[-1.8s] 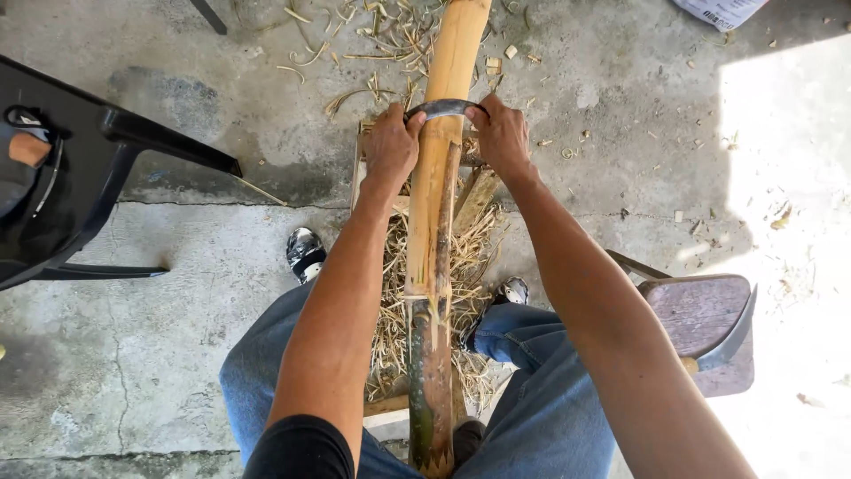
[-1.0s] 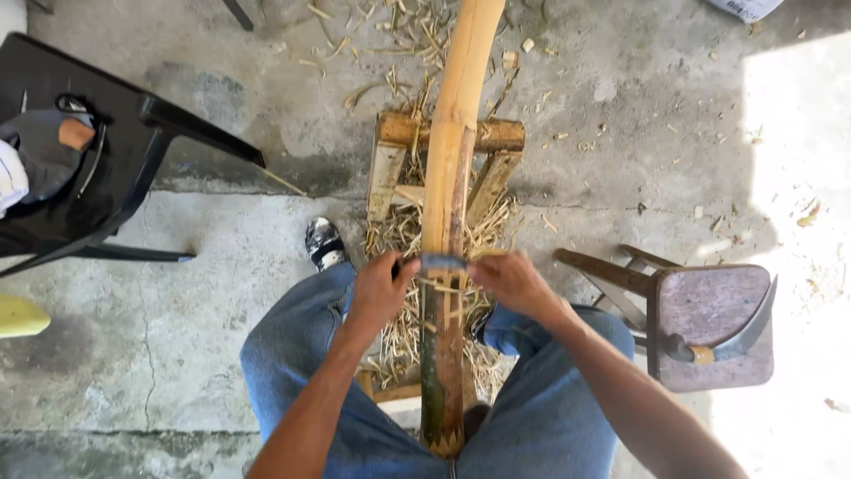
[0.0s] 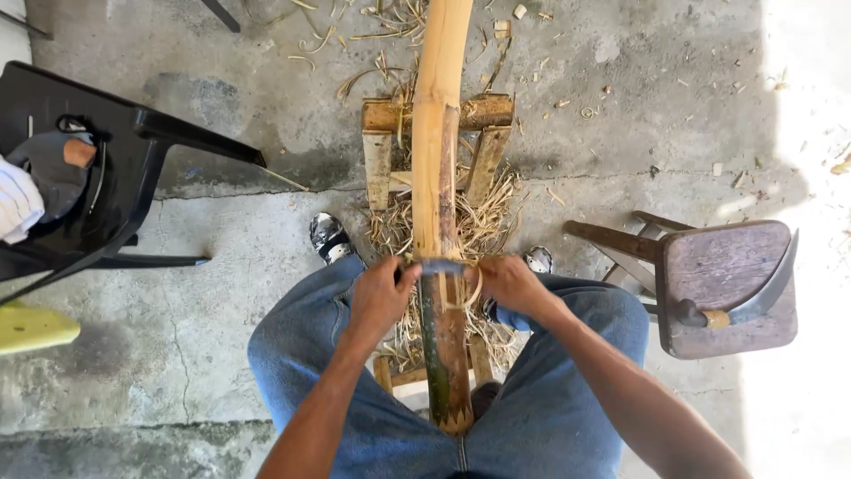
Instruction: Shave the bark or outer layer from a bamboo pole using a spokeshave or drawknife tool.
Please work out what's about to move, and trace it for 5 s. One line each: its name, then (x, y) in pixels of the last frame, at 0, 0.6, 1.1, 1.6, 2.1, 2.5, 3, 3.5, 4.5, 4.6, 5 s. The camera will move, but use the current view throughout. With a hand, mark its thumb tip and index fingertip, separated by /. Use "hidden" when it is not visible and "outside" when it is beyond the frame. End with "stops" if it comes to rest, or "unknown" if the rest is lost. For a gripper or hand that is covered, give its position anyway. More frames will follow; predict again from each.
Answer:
curved knife with black handle: (433, 266) (446, 143) (432, 266) (436, 127) (440, 283) (429, 117) (441, 200) (429, 165) (446, 290) (441, 245) (440, 250)
left hand: (420, 278)/(402, 292) (436, 145)/(416, 149) (425, 269)/(406, 277) (426, 125)/(404, 123) (432, 281)/(412, 285) (421, 120)/(403, 123) (438, 203)/(417, 205) (418, 167)/(403, 174) (432, 298)/(415, 305) (429, 253)/(412, 254) (426, 261)/(411, 267)
right hand: (471, 278)/(471, 290) (473, 152)/(472, 151) (471, 276)/(467, 278) (466, 126)/(464, 137) (476, 278)/(482, 290) (456, 120)/(459, 137) (475, 201)/(469, 214) (464, 171)/(463, 175) (477, 290)/(481, 286) (482, 255)/(487, 262) (469, 248)/(476, 255)

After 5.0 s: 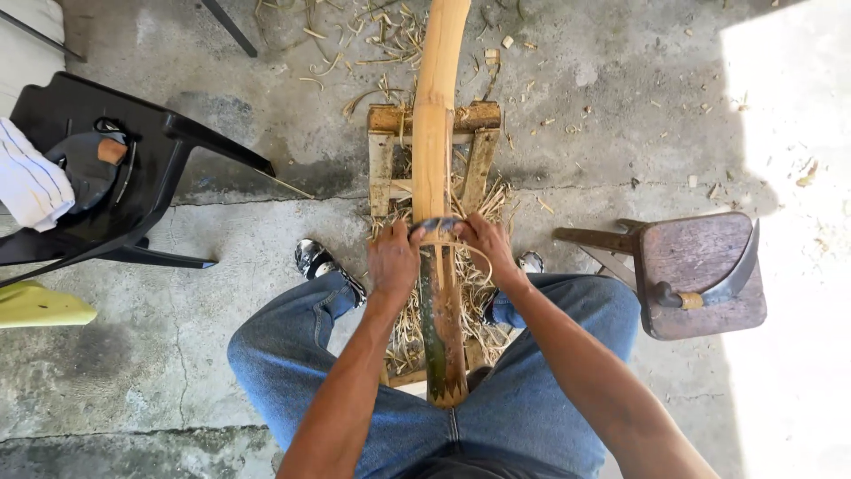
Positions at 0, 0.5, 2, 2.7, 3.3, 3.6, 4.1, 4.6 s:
curved knife with black handle: (433, 224) (429, 221) (437, 280) (434, 347) (429, 244) (434, 311) (429, 249) (441, 223)
left hand: (421, 230)/(406, 239) (419, 225)/(399, 241) (423, 284)/(406, 296) (416, 332)/(396, 335) (419, 249)/(404, 264) (412, 312)/(406, 321) (415, 256)/(401, 266) (422, 224)/(403, 227)
right hand: (460, 223)/(467, 231) (459, 221)/(466, 234) (469, 284)/(480, 292) (470, 358)/(472, 359) (462, 244)/(470, 243) (476, 315)/(478, 322) (458, 251)/(470, 256) (465, 222)/(467, 226)

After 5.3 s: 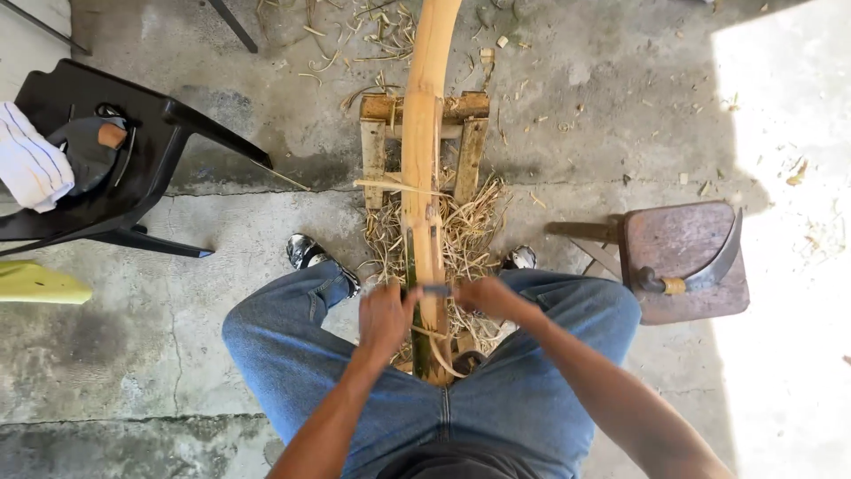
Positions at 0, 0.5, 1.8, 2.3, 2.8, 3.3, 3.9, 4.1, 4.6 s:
curved knife with black handle: (429, 289) (425, 263) (426, 207) (425, 284) (428, 296) (417, 222) (313, 251) (233, 265) (252, 266)
curled bamboo shaving: hidden hidden hidden hidden (459, 326) (456, 322) (452, 316) (417, 358) (445, 353)
left hand: (423, 291)/(399, 302) (420, 265)/(400, 274) (418, 211)/(397, 216) (418, 285)/(399, 297) (419, 300)/(398, 303) (405, 226)/(389, 238) (312, 283)/(316, 294) (264, 289)/(260, 289) (304, 276)/(295, 283)
right hand: (458, 297)/(464, 304) (451, 265)/(463, 265) (447, 209)/(451, 217) (465, 283)/(464, 282) (462, 308)/(459, 306) (450, 229)/(455, 235) (436, 342)/(448, 306) (430, 342)/(421, 343) (460, 355)/(461, 351)

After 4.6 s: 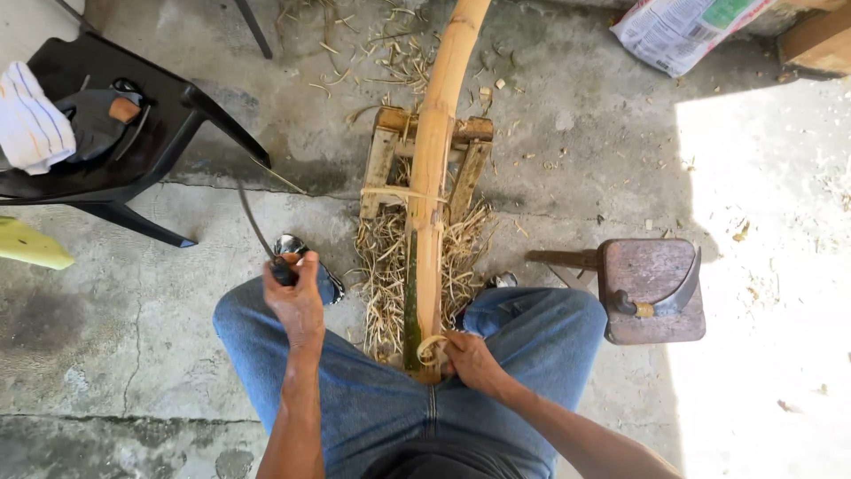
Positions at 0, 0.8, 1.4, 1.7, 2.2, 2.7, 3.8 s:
curved knife with black handle: (262, 239) (381, 306) (376, 260) (361, 234) (429, 138) (419, 184) (429, 147)
long partly shaved bamboo pole: (427, 189) (417, 180) (427, 171) stops
long flat bamboo shaving: (403, 193) (403, 193) (381, 176) (464, 227) hidden hidden hidden
curled bamboo shaving: (431, 350) (419, 227) (427, 212) (463, 212) hidden hidden hidden
left hand: (311, 255)/(300, 262) (406, 302)/(402, 302) (426, 293)/(393, 293) (376, 248)/(360, 241) (418, 150)/(400, 159) (411, 185)/(398, 194) (421, 149)/(405, 158)
right hand: (445, 354)/(446, 350) (400, 192)/(442, 193) (421, 168)/(421, 177) (464, 205)/(457, 209) (484, 166)/(497, 161) (453, 194)/(451, 200) (460, 151)/(463, 166)

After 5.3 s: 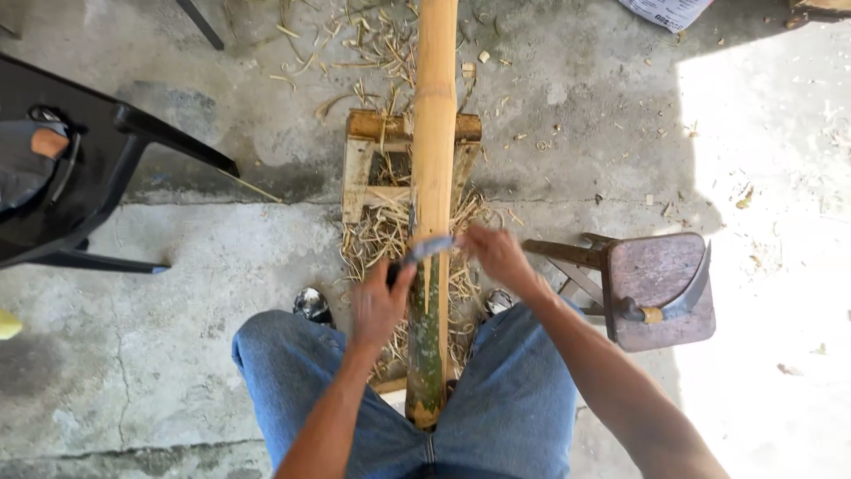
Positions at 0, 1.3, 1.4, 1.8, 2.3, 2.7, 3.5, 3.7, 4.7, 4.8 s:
curved knife with black handle: (423, 250) (429, 181) (428, 168) (434, 203) (432, 231) (436, 216) (431, 248) (435, 232) (430, 229) (425, 269)
left hand: (411, 269)/(398, 279) (418, 195)/(397, 201) (416, 183)/(400, 191) (420, 213)/(407, 219) (425, 244)/(405, 250) (429, 229)/(410, 241) (421, 266)/(406, 277) (424, 253)/(410, 269) (419, 258)/(405, 273) (415, 275)/(394, 268)
right hand: (465, 236)/(470, 246) (469, 173)/(470, 187) (467, 172)/(473, 184) (474, 206)/(477, 220) (476, 228)/(475, 245) (475, 200)/(474, 211) (466, 230)/(472, 243) (465, 227)/(469, 236) (462, 220)/(472, 227) (456, 242)/(470, 245)

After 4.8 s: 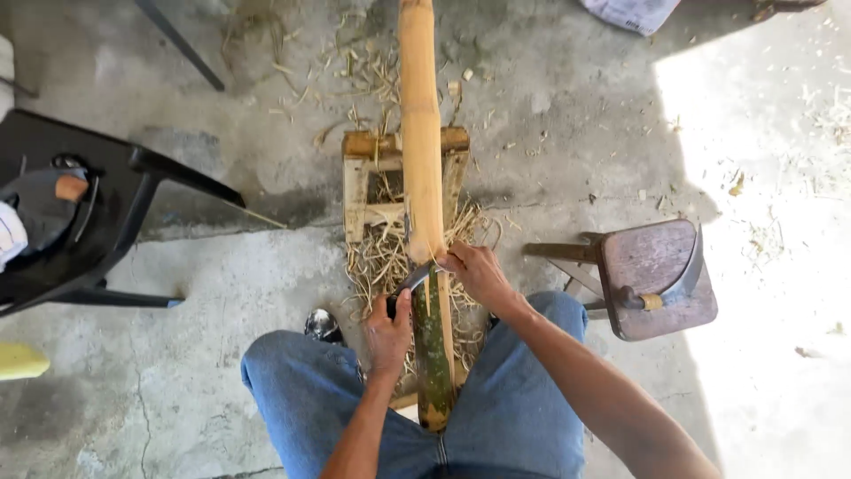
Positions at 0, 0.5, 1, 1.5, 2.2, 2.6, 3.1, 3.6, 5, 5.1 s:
curved knife with black handle: (415, 278) (420, 264) (412, 259) (422, 241) (422, 246) (417, 286) (425, 248) (422, 329) (434, 255) (436, 289)
left hand: (403, 282)/(385, 279) (409, 282)/(403, 296) (403, 284)/(403, 291) (410, 261)/(408, 282) (414, 270)/(409, 293) (407, 300)/(412, 312) (412, 275)/(405, 290) (407, 349)/(407, 355) (424, 267)/(407, 286) (426, 300)/(411, 322)
right hand: (443, 250)/(457, 253) (444, 240)/(459, 243) (457, 231)/(462, 240) (454, 216)/(464, 227) (449, 217)/(459, 226) (447, 258)/(448, 262) (451, 226)/(462, 234) (457, 306)/(462, 313) (460, 250)/(463, 250) (466, 282)/(467, 285)

